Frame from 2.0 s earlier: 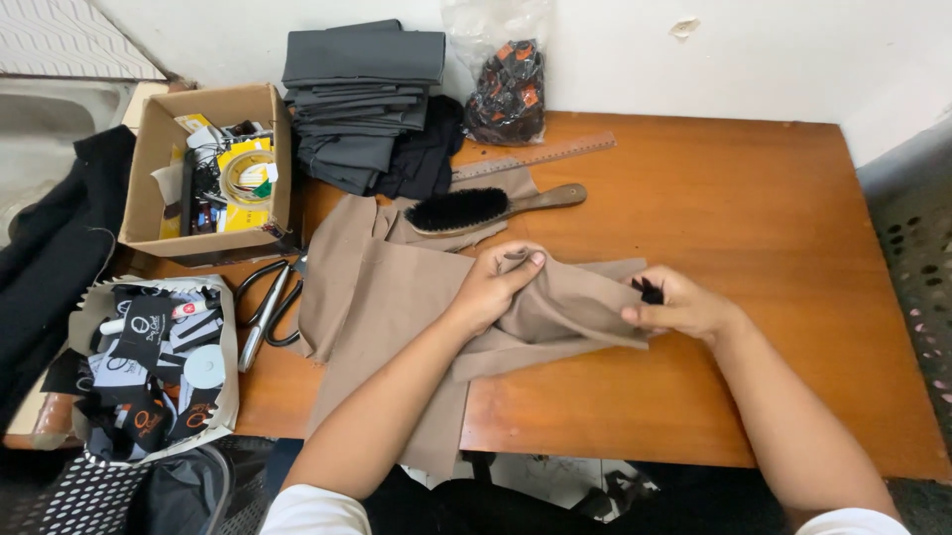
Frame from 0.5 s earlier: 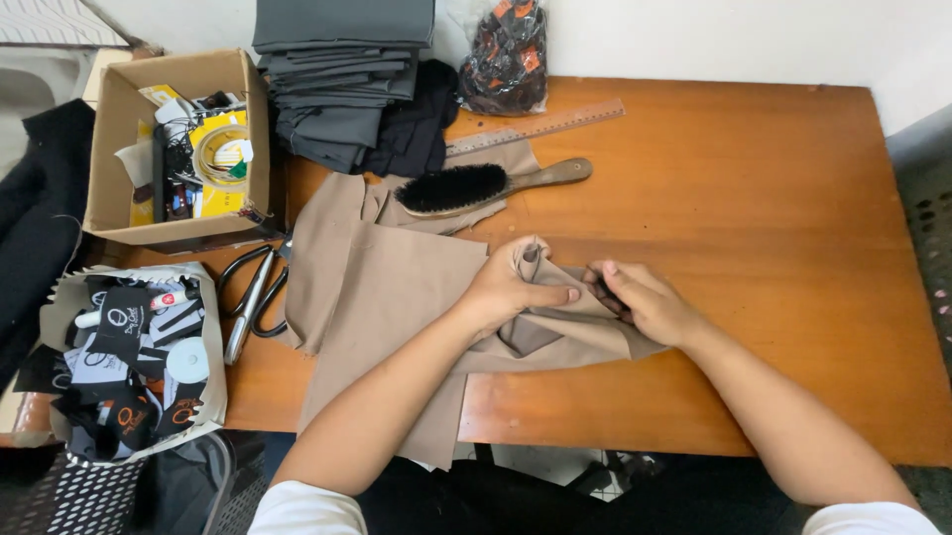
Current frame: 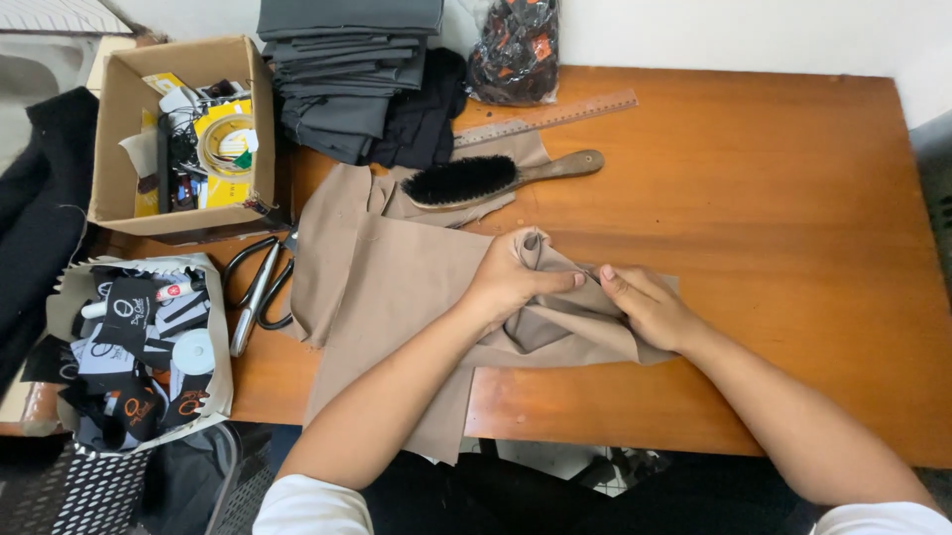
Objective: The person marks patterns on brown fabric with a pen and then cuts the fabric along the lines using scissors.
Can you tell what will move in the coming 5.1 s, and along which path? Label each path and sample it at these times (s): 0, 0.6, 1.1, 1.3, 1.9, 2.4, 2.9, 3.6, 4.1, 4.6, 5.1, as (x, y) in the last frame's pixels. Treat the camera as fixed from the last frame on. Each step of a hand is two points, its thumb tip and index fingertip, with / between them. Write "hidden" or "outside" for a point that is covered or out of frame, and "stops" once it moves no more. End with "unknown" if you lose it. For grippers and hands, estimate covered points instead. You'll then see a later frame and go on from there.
black thread snips: hidden hidden hidden hidden hidden hidden hidden hidden hidden (649, 269) (609, 272)
left hand: (592, 282)/(563, 253) (589, 279)/(562, 263) (589, 280)/(563, 260) (579, 277)/(559, 256) (597, 293)/(589, 280) (597, 290)/(588, 280) (597, 294)/(589, 283) (602, 293)/(591, 284) (599, 292)/(590, 281) (578, 265)/(573, 251) (588, 278)/(585, 256)
right hand: (607, 268)/(590, 306) (615, 269)/(590, 298) (610, 268)/(591, 301) (613, 265)/(588, 292) (600, 258)/(579, 303) (603, 268)/(584, 309) (605, 269)/(588, 310) (607, 267)/(587, 312) (606, 265)/(589, 309) (614, 280)/(628, 287) (620, 254)/(609, 293)

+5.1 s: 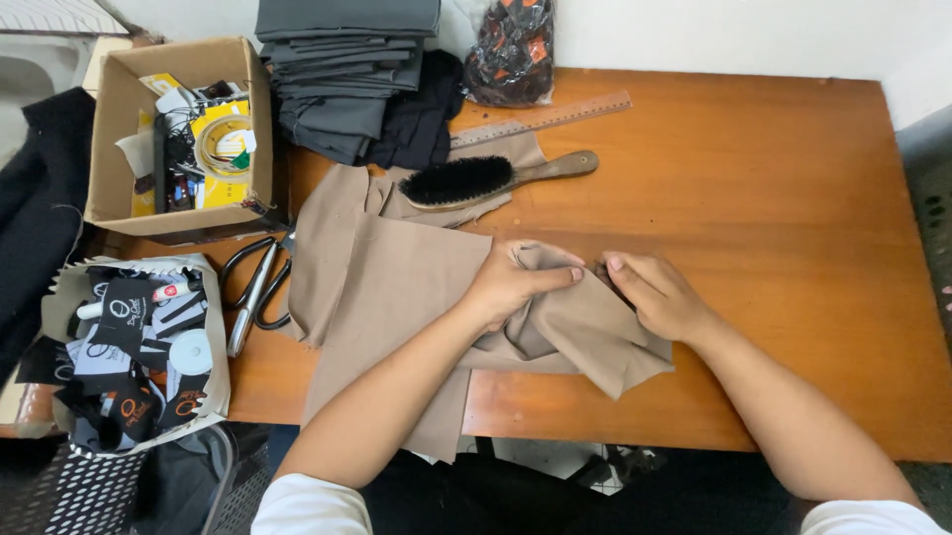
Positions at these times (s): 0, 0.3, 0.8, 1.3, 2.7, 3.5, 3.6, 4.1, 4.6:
black thread snips: (604, 272) (591, 270) (592, 271) (589, 269) hidden hidden hidden (635, 275) (653, 254)
left hand: (583, 277)/(581, 256) (587, 278)/(581, 259) (585, 277)/(578, 261) (571, 279)/(565, 266) (593, 291)/(587, 282) (582, 299)/(579, 294) (582, 295)/(579, 290) (582, 276)/(574, 261) (581, 265)/(579, 248)
right hand: (615, 253)/(604, 292) (602, 255)/(611, 303) (605, 257)/(606, 307) (603, 253)/(608, 307) (593, 260)/(600, 309) (597, 263)/(596, 307) (600, 262)/(598, 307) (602, 289)/(607, 278) (625, 254)/(617, 245)

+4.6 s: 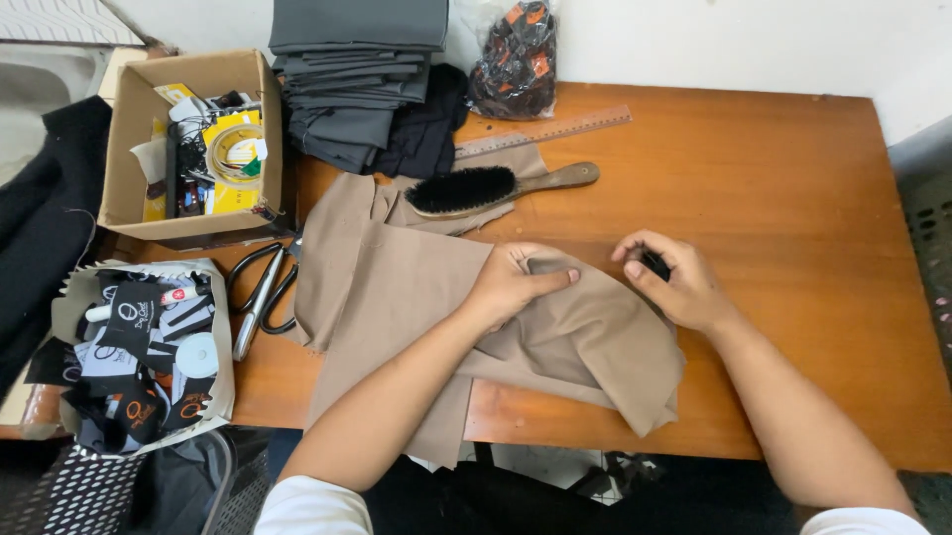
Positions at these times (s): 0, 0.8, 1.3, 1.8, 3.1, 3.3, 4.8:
brown fabric piece: (592, 342) (589, 331) (592, 330) (591, 326) (523, 233) (516, 227) (568, 195)
black thread snips: (653, 263) (657, 259) (649, 259) (652, 256) (690, 241) (681, 250) (671, 251)
left hand: (583, 273)/(581, 257) (570, 258)/(561, 237) (561, 247)/(570, 242) (581, 278)/(578, 237) (403, 159)/(437, 145) (386, 159)/(423, 144) (376, 157)/(431, 128)
right hand: (625, 263)/(618, 254) (615, 269)/(616, 252) (609, 260)/(612, 252) (610, 255)/(613, 248) (652, 256)/(654, 243) (644, 288)/(645, 257) (651, 233)/(644, 238)

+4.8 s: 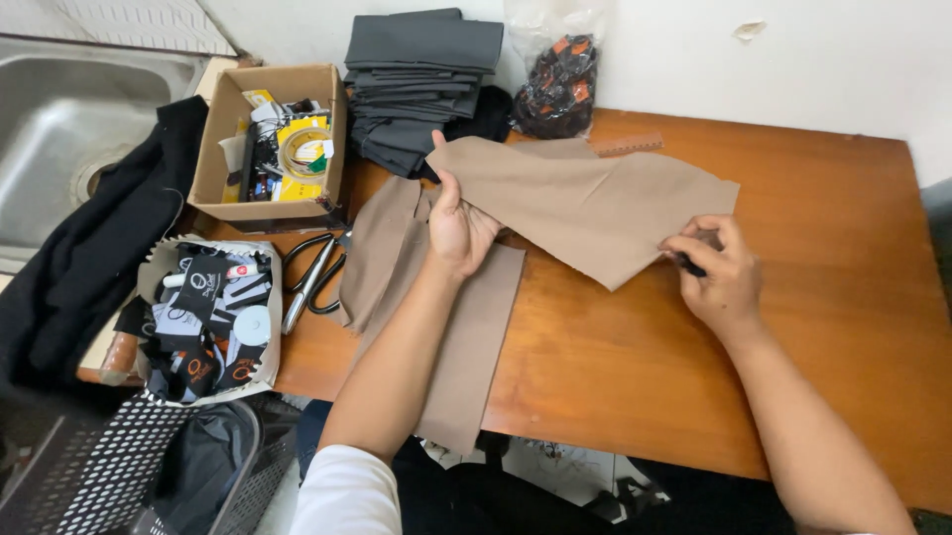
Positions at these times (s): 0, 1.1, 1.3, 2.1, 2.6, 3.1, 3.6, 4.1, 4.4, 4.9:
brown fabric piece: (595, 205) (619, 206) (598, 212) (609, 220) (622, 245) (619, 260) (618, 266) (636, 293) (646, 317) (646, 323)
black thread snips: (690, 265) (712, 255) (697, 258) (653, 289) (739, 261) (707, 269) (695, 264) (689, 290) (672, 290) (668, 280)
left hand: (428, 160)/(477, 138) (531, 198)/(527, 157) (576, 245)/(563, 183) (607, 279)/(609, 260) (581, 239)/(560, 197) (584, 252)/(559, 209) (582, 250)/(556, 248) (607, 294)/(609, 275) (609, 305)/(611, 287) (605, 311)/(605, 272)
right hand: (672, 247)/(664, 251) (697, 238)/(687, 238) (680, 239)/(672, 238) (609, 285)/(651, 299) (696, 243)/(728, 270) (661, 286)/(706, 283) (657, 277)/(698, 275) (628, 283)/(682, 308) (619, 295)/(670, 310) (614, 294)/(663, 301)

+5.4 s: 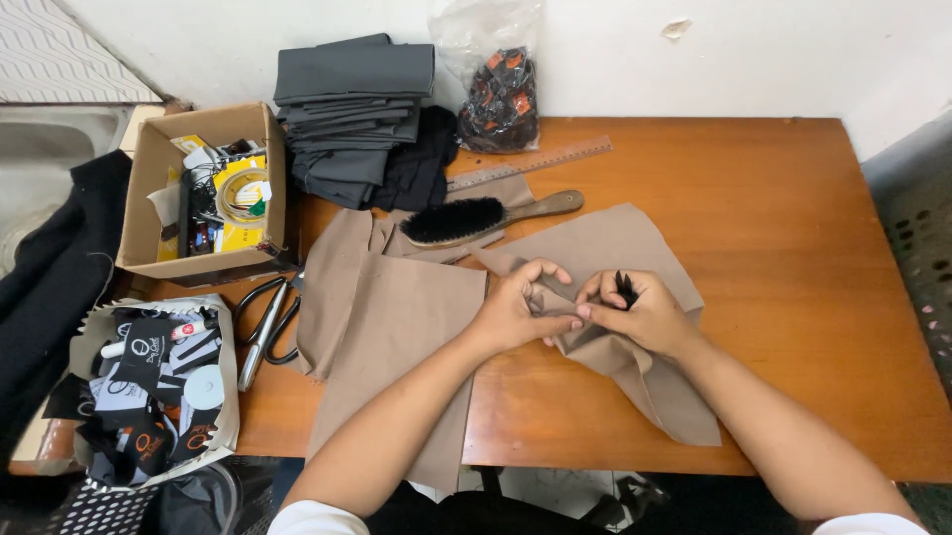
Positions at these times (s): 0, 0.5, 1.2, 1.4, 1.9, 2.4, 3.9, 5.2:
black thread snips: (626, 290) (632, 284) (593, 288) (586, 289) (603, 284) (582, 291) (578, 294) (618, 291)
left hand: (572, 326)/(567, 284) (574, 323)/(577, 291) (571, 312)/(572, 294) (571, 309)/(569, 293) stops
right hand: (579, 309)/(625, 310) (581, 302)/(628, 305) (598, 283)/(595, 307) (585, 293)/(584, 294) (612, 271)/(583, 279) (591, 283)/(581, 298) (586, 282)/(590, 314) (577, 296)/(575, 288)

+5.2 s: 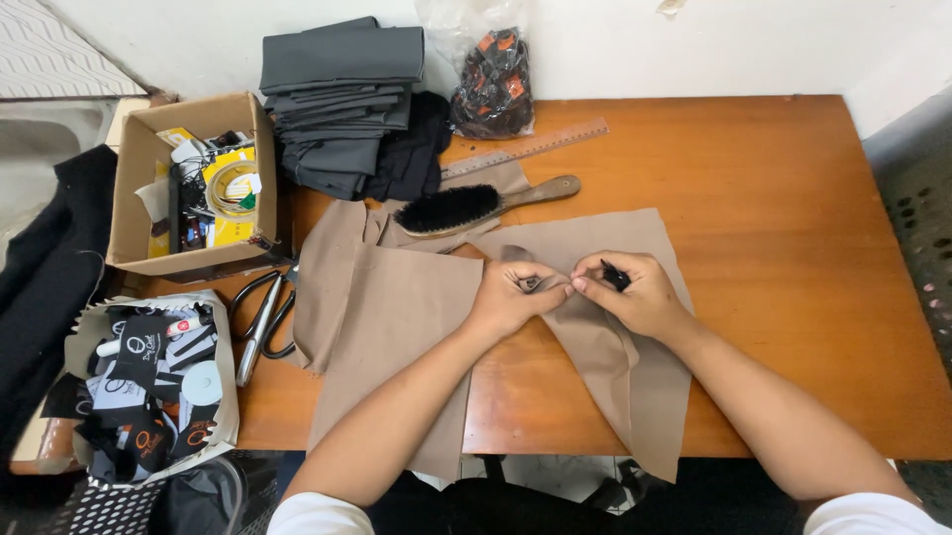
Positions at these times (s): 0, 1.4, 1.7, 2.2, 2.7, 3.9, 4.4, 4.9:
brown fabric piece: (604, 327) (603, 328) (606, 319) (587, 303) (589, 295) stops
black thread snips: (616, 276) (580, 278) (616, 254) (642, 253) (662, 241) (634, 278) (639, 277) (643, 267)
left hand: (570, 290)/(569, 282) (575, 286)/(573, 274) (572, 280)/(569, 267) (535, 244)/(527, 236) (515, 232)/(514, 223) (553, 275)/(544, 276) (553, 284)/(554, 279) (565, 274)/(562, 263)
right hand: (574, 283)/(572, 275) (583, 267)/(591, 294) (628, 240)/(606, 265) (603, 275)/(607, 251) (623, 247)/(627, 232) (592, 300)/(594, 281) (598, 304)/(597, 286) (604, 283)/(604, 274)

